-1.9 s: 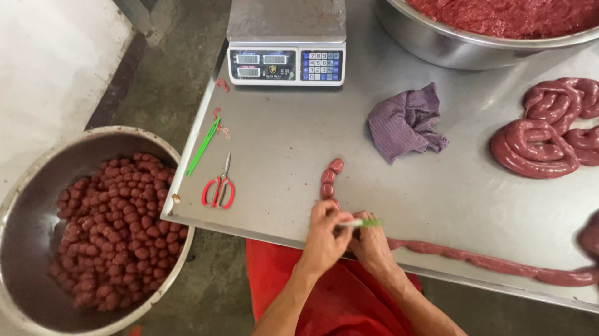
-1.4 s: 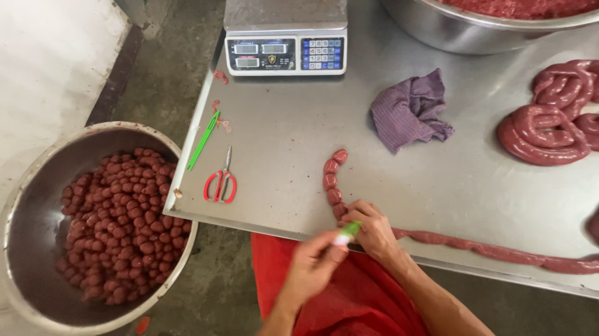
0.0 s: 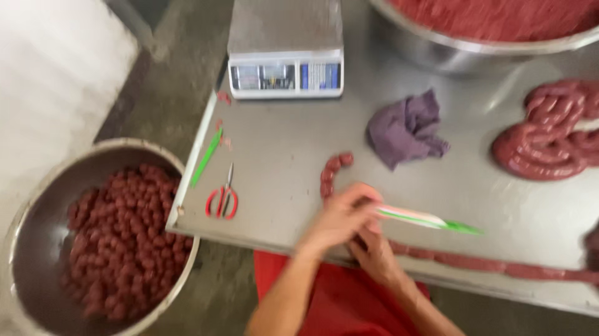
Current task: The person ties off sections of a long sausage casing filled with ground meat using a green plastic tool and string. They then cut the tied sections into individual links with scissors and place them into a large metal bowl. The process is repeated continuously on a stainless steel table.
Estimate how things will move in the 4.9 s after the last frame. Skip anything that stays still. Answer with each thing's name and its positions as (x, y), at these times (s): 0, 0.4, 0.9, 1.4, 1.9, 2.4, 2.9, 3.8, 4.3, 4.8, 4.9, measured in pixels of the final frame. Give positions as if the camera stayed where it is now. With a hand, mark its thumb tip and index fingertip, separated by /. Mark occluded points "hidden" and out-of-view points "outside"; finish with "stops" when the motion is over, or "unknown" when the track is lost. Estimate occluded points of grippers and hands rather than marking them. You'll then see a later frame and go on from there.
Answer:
green plastic needle wound with white string: (421, 219) (346, 217) (305, 204) outside (197, 252) (332, 219) (121, 242) (375, 207) (127, 277) (346, 225) (339, 211)
long sausage with tied links: (407, 250) (401, 246) (396, 244) (400, 245) (440, 261) (417, 265) (445, 262) (426, 255) (426, 251) (443, 257) (441, 266)
left hand: (373, 208)/(375, 206) (316, 223)/(321, 216) (322, 217)/(321, 212) (314, 272)/(322, 276) (198, 284)/(210, 281) (322, 241)/(323, 226) (182, 253)/(203, 249) (369, 229)/(366, 209) (243, 272)/(249, 268) (332, 238)/(334, 227) (324, 229)/(326, 217)
right hand: (350, 243)/(349, 225) (345, 245)/(337, 232) (335, 239)/(346, 225) (336, 230)/(340, 226) (354, 231)/(362, 240) (356, 230)/(355, 224) (373, 217)/(370, 216) (360, 228)/(355, 229) (362, 218)/(369, 222) (377, 233)/(375, 224) (367, 244)/(370, 242)

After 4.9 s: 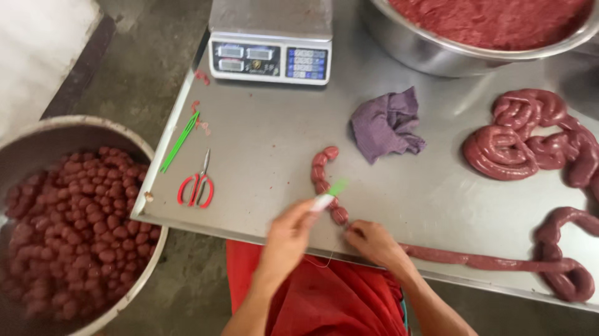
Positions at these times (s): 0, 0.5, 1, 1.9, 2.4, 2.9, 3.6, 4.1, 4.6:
green plastic needle wound with white string: (327, 197) (340, 220) (353, 274) (329, 164) (303, 86) (230, 184) stops
long sausage with tied links: (417, 252) (422, 244) (427, 255) (380, 232) (373, 223) (354, 218) (381, 224) (368, 203) (413, 221)
left hand: (312, 214)/(313, 203) (319, 242)/(324, 229) (351, 280)/(350, 271) (332, 181)/(310, 164) (287, 106)/(294, 93) (287, 185)/(285, 175) (277, 129)/(296, 133) (420, 213)/(426, 202) (500, 229)/(503, 225)
right hand: (349, 231)/(351, 229) (368, 227)/(371, 202) (351, 222)/(342, 226) (384, 242)/(389, 238) (305, 196)/(308, 184) (351, 229)/(368, 225) (384, 240)/(401, 236) (385, 217)/(398, 214) (470, 256)/(473, 249)

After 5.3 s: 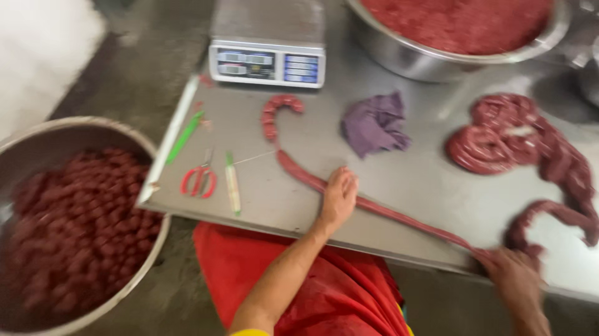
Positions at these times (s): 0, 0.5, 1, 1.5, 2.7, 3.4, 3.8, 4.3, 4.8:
green plastic needle wound with white string: (232, 183) (235, 166) (257, 192) (295, 176) (264, 129) (239, 146) (221, 159) (345, 156) (286, 143)
long sausage with tied links: (398, 217) (372, 206) (351, 209) (376, 201) (361, 202) (362, 203) (354, 201) (372, 215) (378, 213)
left hand: (355, 181)/(351, 174) (254, 178)/(245, 169) (270, 207)/(275, 193) (282, 188)/(284, 171) (278, 151)/(278, 147) (208, 217)/(222, 202) (207, 196)/(204, 179) (335, 170)/(329, 164) (271, 176)/(272, 166)
right hand: (477, 260)/(478, 258) (385, 203)/(382, 200) (319, 181)/(315, 178) (317, 172)/(318, 164) (300, 183)/(312, 174) (301, 181)/(309, 179) (326, 175)/(328, 175) (317, 205)/(319, 187) (325, 200)/(321, 185)

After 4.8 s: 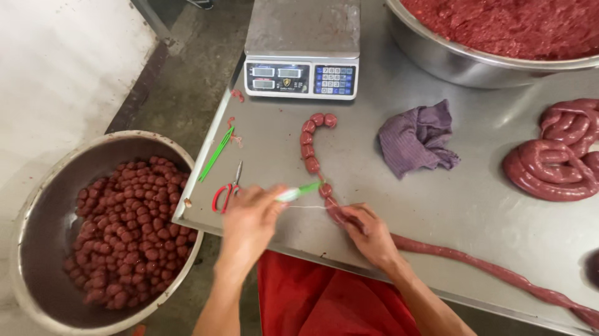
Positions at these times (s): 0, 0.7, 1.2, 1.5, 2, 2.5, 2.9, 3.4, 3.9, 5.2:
green plastic needle wound with white string: (295, 193) (210, 233) (90, 290) (327, 233) (417, 205) (332, 197) (282, 332) (253, 244) (399, 199) (319, 311)
long sausage with tied links: (407, 245) (402, 238) (409, 250) (425, 248) (415, 256) (414, 256) (411, 250) (428, 258) (424, 260) (422, 261)
left hand: (286, 210)/(287, 197) (302, 296)/(305, 306) (185, 262)/(208, 259) (315, 242)/(320, 223) (406, 220)/(404, 208) (336, 216)/(335, 205) (311, 293)/(316, 289) (263, 259)/(269, 238) (383, 212)/(377, 197) (333, 318)/(339, 307)
right hand: (347, 227)/(343, 211) (336, 215)/(349, 214) (338, 209)/(341, 207) (359, 225)/(364, 214) (356, 246)/(354, 230) (352, 233)/(355, 221) (346, 231)/(360, 229) (356, 223)/(359, 224) (358, 240)/(358, 228) (354, 243)/(363, 238)

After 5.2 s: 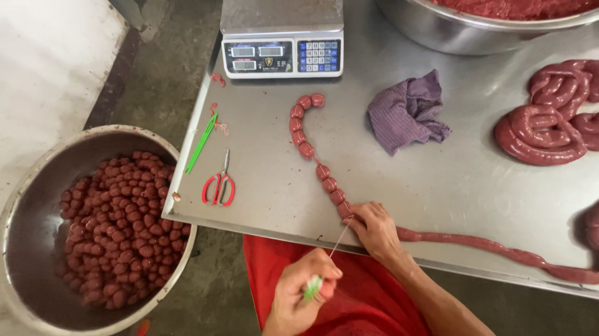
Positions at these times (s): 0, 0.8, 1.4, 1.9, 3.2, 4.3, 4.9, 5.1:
green plastic needle wound with white string: (313, 288) (391, 192) (300, 216) (342, 209) (322, 226) (398, 187) (347, 188) (341, 209)
long sausage with tied links: (412, 235) (418, 243) (420, 246) (420, 247) (424, 232) (391, 227) (396, 228) (388, 229)
left hand: (327, 294)/(333, 283) (373, 205)/(365, 189) (317, 220)/(317, 207) (327, 217)/(331, 206) (310, 243)/(311, 225) (386, 201)/(378, 192) (329, 209)/(332, 192) (337, 216)/(336, 206)
right hand: (345, 222)/(354, 217) (355, 232)/(358, 215) (362, 235)/(357, 221) (362, 237)/(359, 224) (352, 213)/(350, 209) (340, 236)/(339, 217) (340, 220)/(341, 207) (336, 220)/(345, 209)

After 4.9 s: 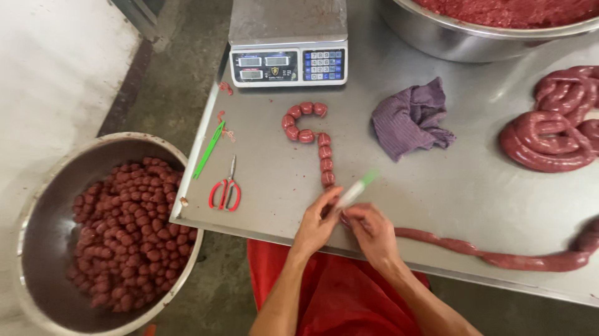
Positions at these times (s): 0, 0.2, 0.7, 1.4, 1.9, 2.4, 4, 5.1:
green plastic needle wound with white string: (354, 191) (348, 214) outside (100, 248) (330, 208) (102, 239) (208, 258) (302, 252)
long sausage with tied links: (404, 232) (397, 233) (398, 231) (369, 223) (419, 237) (370, 207) (375, 211) (361, 217)
left hand: (336, 213)/(339, 196) (344, 220)/(342, 210) (326, 279)/(327, 276) (161, 267)/(171, 264) (315, 229)/(318, 213) (175, 250)/(189, 246) (292, 270)/(296, 269) (311, 260)/(318, 260)
right hand: (347, 224)/(348, 211) (344, 224)/(352, 212) (342, 215)/(352, 202) (356, 209)/(361, 216) (360, 216)/(360, 210) (374, 213)/(375, 214) (371, 219)/(375, 223) (361, 230)/(366, 236)

